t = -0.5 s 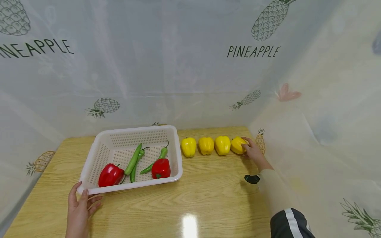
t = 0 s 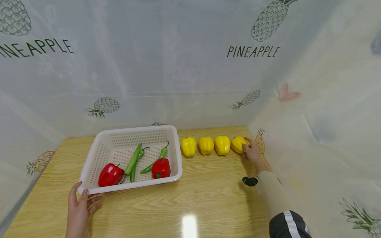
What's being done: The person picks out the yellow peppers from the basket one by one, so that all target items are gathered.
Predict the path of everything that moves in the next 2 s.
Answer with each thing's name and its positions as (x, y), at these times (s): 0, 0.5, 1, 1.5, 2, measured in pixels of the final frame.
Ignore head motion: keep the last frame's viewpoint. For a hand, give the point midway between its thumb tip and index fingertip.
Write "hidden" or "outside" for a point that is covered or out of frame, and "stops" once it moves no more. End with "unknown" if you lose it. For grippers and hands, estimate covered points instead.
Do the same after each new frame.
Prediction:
left hand: (81, 188) (80, 188) (79, 188) (77, 187) (71, 184)

